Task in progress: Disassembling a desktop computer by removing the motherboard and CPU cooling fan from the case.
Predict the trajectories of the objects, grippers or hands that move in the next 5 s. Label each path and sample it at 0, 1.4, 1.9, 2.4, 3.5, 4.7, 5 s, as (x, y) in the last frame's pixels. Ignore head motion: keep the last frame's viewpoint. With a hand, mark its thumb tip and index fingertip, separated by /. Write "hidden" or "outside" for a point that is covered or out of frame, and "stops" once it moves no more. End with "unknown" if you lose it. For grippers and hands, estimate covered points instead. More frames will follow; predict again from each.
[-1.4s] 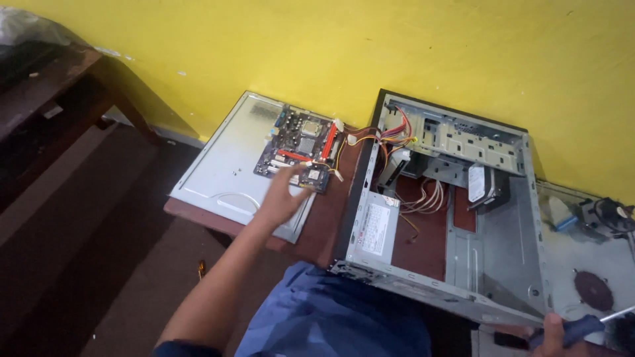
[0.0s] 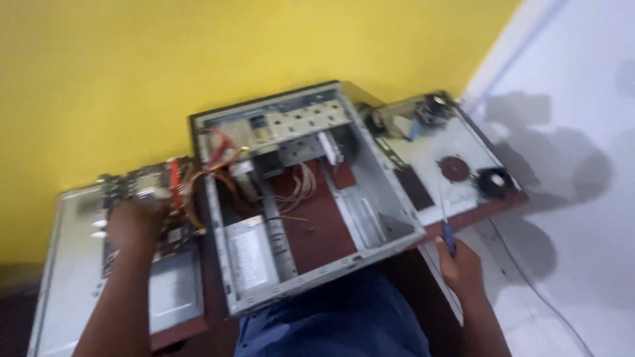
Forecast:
purple motherboard with red RAM slots: (149, 213) (34, 232) (232, 264) (292, 303) (262, 281) (266, 299) (265, 295)
CPU cooler with black fan and heatsink: (434, 110) (434, 110) (434, 110) (434, 110) (432, 108) (344, 250) (326, 254)
screwdriver with dark blue handle: (446, 228) (409, 200) stops
left hand: (165, 208)/(146, 224) (36, 227)/(1, 251) (233, 269)/(205, 244) (289, 309)/(280, 274) (266, 296)/(247, 311) (254, 339)/(245, 300) (276, 321)/(258, 262)
right hand: (442, 243)/(443, 259) (447, 177)/(461, 179) (456, 193)/(465, 189) (458, 210)/(462, 206) (420, 122)/(445, 95) (368, 290)/(343, 228) (346, 291)/(324, 243)

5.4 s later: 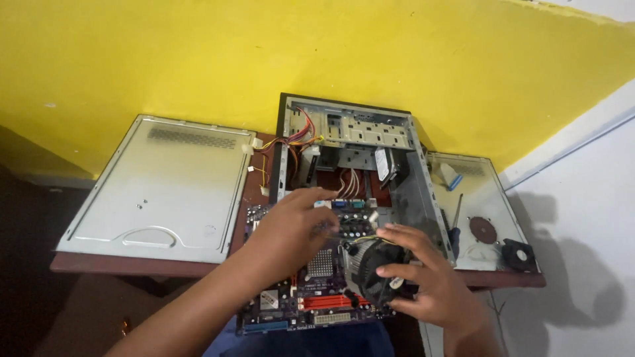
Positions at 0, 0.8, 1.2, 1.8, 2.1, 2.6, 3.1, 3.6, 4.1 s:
CPU cooler with black fan and heatsink: (375, 268) (377, 282) (386, 291) (401, 250) (410, 259) (415, 261) (411, 263) (422, 253) (433, 260)
left hand: (329, 233)/(334, 225) (360, 169)/(354, 173) (358, 293)/(370, 244) (376, 291)/(393, 214) (355, 259)/(381, 211) (354, 231)/(367, 209) (372, 240)/(367, 242) (360, 223)/(367, 215) (369, 255)/(360, 148)
right hand: (385, 305)/(380, 275) (390, 312)/(382, 297) (399, 323)/(384, 308) (402, 289)/(410, 221) (395, 297)/(416, 230) (400, 300)/(425, 243) (386, 295)/(423, 232) (423, 277)/(439, 210) (463, 249)/(409, 215)

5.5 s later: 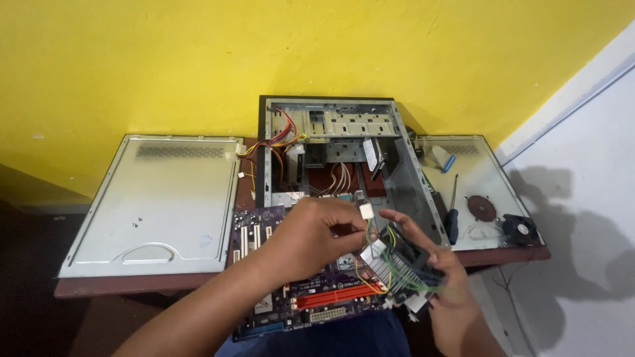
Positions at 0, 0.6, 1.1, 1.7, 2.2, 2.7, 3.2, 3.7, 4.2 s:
CPU cooler with black fan and heatsink: (400, 263) (422, 275) (419, 248) (376, 247) (372, 242) (361, 245) (358, 246) (361, 253) (367, 247)
left hand: (369, 238)/(369, 241) (350, 226)/(350, 229) (308, 219)/(311, 222) (342, 228)/(348, 170) (354, 280)/(375, 193) (333, 282)/(362, 203) (326, 282)/(355, 204) (331, 286)/(348, 202) (335, 280)/(344, 200)
right hand: (424, 254)/(386, 216) (450, 286)/(442, 201) (435, 259)/(443, 210) (382, 252)/(388, 208) (380, 238)/(390, 202) (380, 253)/(383, 222) (380, 261)/(382, 225) (394, 255)/(390, 233) (405, 246)/(397, 230)

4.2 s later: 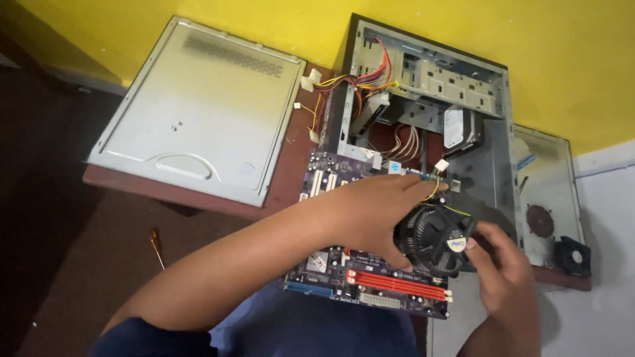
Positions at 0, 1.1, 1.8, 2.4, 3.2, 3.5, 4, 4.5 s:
CPU cooler with black fan and heatsink: (435, 239) (436, 239) (438, 236) (433, 243) (447, 245) (438, 243) (436, 243) (431, 243)
left hand: (400, 266)/(438, 184) (407, 204)/(429, 192) (412, 203)/(411, 192) (407, 264)/(426, 206) (412, 271)/(438, 200) (406, 270)/(434, 198) (406, 269)/(434, 199) (402, 267)/(432, 199)
right hand: (471, 248)/(464, 228) (449, 289)/(459, 223) (434, 282)/(452, 225) (416, 289)/(450, 226) (461, 285)/(469, 272) (448, 290)/(456, 279) (439, 284)/(451, 281) (443, 288)/(449, 279)

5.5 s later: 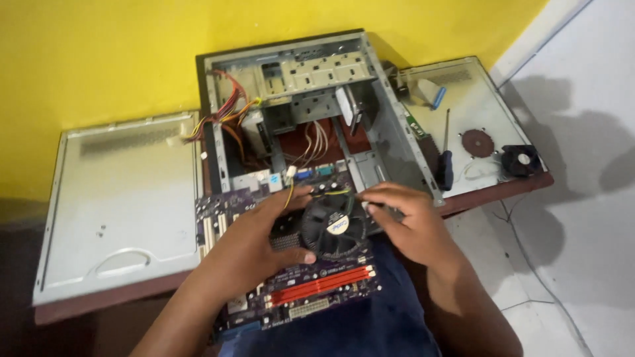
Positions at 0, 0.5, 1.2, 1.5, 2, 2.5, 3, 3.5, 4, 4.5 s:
CPU cooler with black fan and heatsink: (333, 227) (334, 228) (336, 229) (329, 229) (328, 231) (330, 229) (330, 232) (327, 231) (323, 229) (317, 228)
left hand: (309, 265)/(308, 190) (308, 267)/(307, 194) (308, 265)/(308, 196) (294, 265)/(288, 206) (308, 275)/(303, 242) (315, 271)/(304, 242) (317, 282)/(287, 232) (309, 286)/(291, 231) (296, 270)/(275, 211) (270, 231)/(285, 199)
right hand: (369, 212)/(358, 197) (359, 205)/(346, 195) (364, 200)/(343, 181) (360, 240)/(352, 205) (336, 248)/(326, 222) (333, 251)/(327, 223) (333, 252)/(327, 223) (334, 251)/(328, 221) (332, 250)/(328, 221) (333, 245)/(331, 217)

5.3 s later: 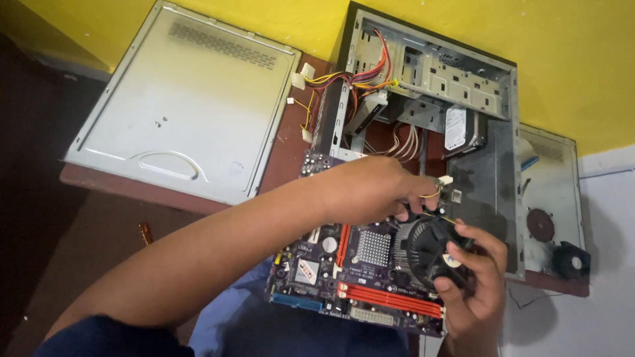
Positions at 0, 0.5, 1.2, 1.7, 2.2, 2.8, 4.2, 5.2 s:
CPU cooler with black fan and heatsink: (432, 252) (432, 256) (428, 254) (430, 252) (434, 249) (435, 248) (440, 254) (449, 265)
left hand: (397, 212)/(425, 208) (396, 228)/(420, 209) (395, 222)/(416, 215) (414, 202)/(411, 197) (407, 211)/(425, 207) (400, 210)/(406, 212) (399, 278)/(392, 266) (380, 289)/(351, 274)
right hand: (434, 276)/(447, 250) (434, 286)/(450, 258) (430, 284)/(445, 257) (429, 276)/(445, 249) (433, 275)/(446, 248) (437, 273)/(448, 246) (429, 287)/(449, 257) (421, 296)/(413, 287)

